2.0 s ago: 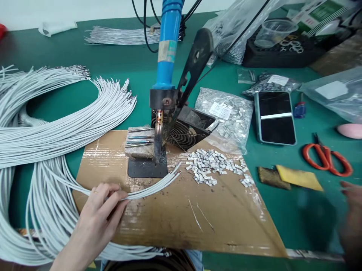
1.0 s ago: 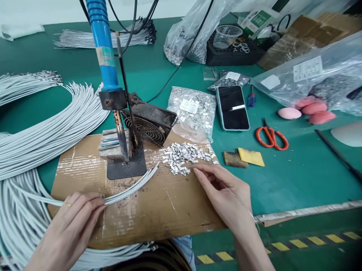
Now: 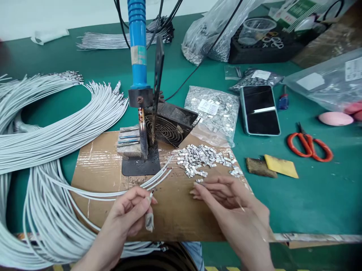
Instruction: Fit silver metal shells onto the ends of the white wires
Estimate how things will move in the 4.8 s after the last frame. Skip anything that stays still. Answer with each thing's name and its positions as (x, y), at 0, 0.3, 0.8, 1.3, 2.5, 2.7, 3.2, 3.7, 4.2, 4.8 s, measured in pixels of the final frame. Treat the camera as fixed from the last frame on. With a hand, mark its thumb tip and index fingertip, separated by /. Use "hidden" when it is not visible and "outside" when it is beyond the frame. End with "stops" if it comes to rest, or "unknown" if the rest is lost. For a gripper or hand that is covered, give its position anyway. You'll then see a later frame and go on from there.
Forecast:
white wire: (139, 206) (140, 206) (140, 209) (138, 215) (137, 207) stops
silver metal shell: (195, 184) (165, 202) (159, 206) (160, 214) (159, 203) (160, 200) (160, 200) (167, 196) (163, 196) (162, 201)
thin solder wire: (244, 211) (198, 213) (199, 216) (201, 222) (198, 214) (199, 218) (198, 212) (197, 215) (201, 211) (199, 213)
left hand: (154, 193)/(155, 204) (155, 195)/(154, 208) (158, 198)/(150, 215) (158, 202)/(149, 222) (154, 197)/(155, 202) (151, 197)/(154, 204) (157, 195)/(153, 202) (156, 194)/(152, 200) (154, 194)/(152, 205) (153, 193)/(152, 206)
right hand: (195, 184)/(203, 183) (165, 197)/(159, 198) (157, 200)/(152, 202) (156, 209)/(156, 217) (159, 198)/(150, 198) (161, 196)/(153, 201) (160, 198)/(156, 201) (173, 197)/(165, 197) (163, 192)/(163, 196) (162, 198)/(159, 202)

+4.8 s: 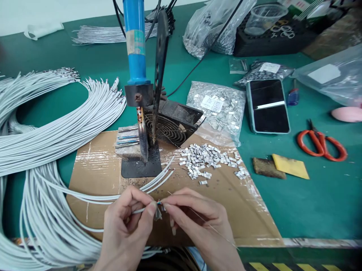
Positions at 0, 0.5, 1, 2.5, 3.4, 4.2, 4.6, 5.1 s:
white wire: (139, 211) (140, 212) (140, 212) (130, 190) (128, 183) (126, 178) stops
silver metal shell: (164, 207) (166, 205) (164, 205) (155, 177) (150, 170) (149, 166) stops
thin solder wire: (205, 221) (210, 222) (212, 221) (188, 206) (182, 200) (184, 194) stops
left hand: (154, 199)/(153, 212) (154, 200)/(154, 213) (159, 203)/(157, 215) (147, 180)/(145, 188) (144, 172)/(143, 181) (140, 168)/(140, 173) stops
right hand: (163, 203)/(160, 208) (167, 201)/(166, 206) (166, 200)/(164, 199) (173, 184)/(173, 199) (165, 179)/(168, 193) (164, 173)/(167, 187) (163, 173)/(166, 187) (162, 172)/(165, 186)

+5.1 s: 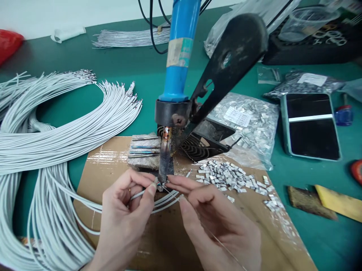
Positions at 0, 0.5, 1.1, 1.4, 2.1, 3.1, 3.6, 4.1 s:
right hand: (181, 195)/(185, 215) (181, 194)/(184, 214) (180, 195)/(183, 214) (181, 194)/(184, 213) (180, 194)/(183, 211) (178, 192)/(182, 211) stops

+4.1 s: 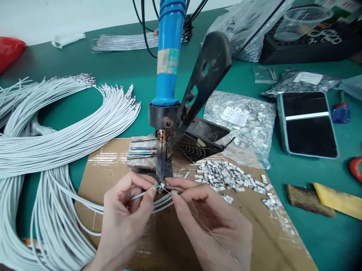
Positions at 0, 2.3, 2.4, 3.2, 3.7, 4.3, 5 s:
white wire: (137, 196) (143, 235) (160, 267) (175, 259) stops
silver metal shell: (162, 185) (174, 221) outside (205, 267) stops
white wire: hidden hidden hidden outside (153, 240) (155, 251) (152, 259)
silver metal shell: hidden hidden hidden (225, 210) (179, 232) (179, 247) (184, 254)
thin solder wire: (205, 227) hidden (304, 263) outside (228, 268) (229, 269) outside
left hand: (156, 187)/(154, 195) (162, 223)/(163, 237) (167, 245)/(174, 261) outside (174, 230)/(167, 243) (181, 243)/(168, 257) (186, 246)/(174, 266)

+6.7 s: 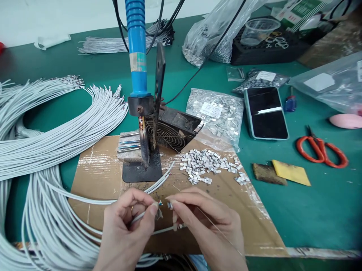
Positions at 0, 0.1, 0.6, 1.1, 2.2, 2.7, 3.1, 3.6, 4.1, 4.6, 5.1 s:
silver metal shell: (170, 205) (163, 205) (164, 208) (163, 210) (167, 213) (166, 214) (169, 213) (171, 211) (166, 210) stops
thin solder wire: (209, 220) (208, 230) (204, 217) (203, 222) (204, 225) (204, 225) (206, 225) (208, 224) (207, 228) (208, 225) (208, 224)
left hand: (164, 205)/(154, 211) (165, 205)/(155, 212) (164, 204)/(154, 212) (166, 205)/(155, 214) (170, 205)/(152, 218) (171, 206)/(153, 217) (171, 206)/(152, 219) (168, 208)/(152, 220) (169, 211)/(156, 218) stops
right hand: (169, 200)/(165, 202) (167, 202)/(161, 202) (164, 201)/(161, 205) (162, 203)/(159, 208) (167, 209)/(162, 211) (167, 209)/(163, 214) (170, 208)/(165, 210) (172, 206)/(167, 210) (169, 206)/(165, 209) (167, 205)/(163, 202) (167, 204)/(163, 199)

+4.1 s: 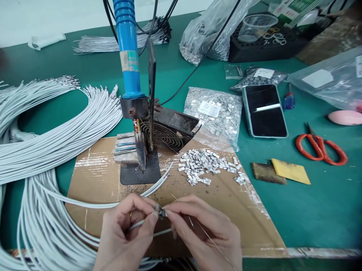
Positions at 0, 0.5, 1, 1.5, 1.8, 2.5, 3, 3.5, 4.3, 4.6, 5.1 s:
white wire: (137, 224) (137, 222) (138, 220) (136, 207) (128, 196) (124, 187) stops
silver metal shell: (164, 214) (163, 213) (162, 213) (162, 197) (152, 183) (147, 173) stops
thin solder wire: (206, 233) (207, 230) (207, 229) (190, 200) (183, 201) (182, 203) (181, 201) (184, 202) (183, 204) stops
left hand: (167, 216)/(154, 223) (166, 216)/(154, 222) (165, 215)/(154, 221) (156, 200)/(152, 208) (147, 187)/(143, 193) (142, 175)/(138, 182) (140, 172)/(138, 180) (141, 174)/(136, 181) (137, 173)/(136, 180) (137, 172)/(136, 178) (141, 175)/(138, 181)
right hand: (167, 210)/(162, 214) (165, 208)/(160, 207) (165, 208)/(160, 203) (189, 192)/(171, 185) (181, 185)/(182, 207) (165, 181)/(166, 196) (163, 181)/(166, 196) (163, 182)/(165, 196) (161, 181)/(163, 195) stops

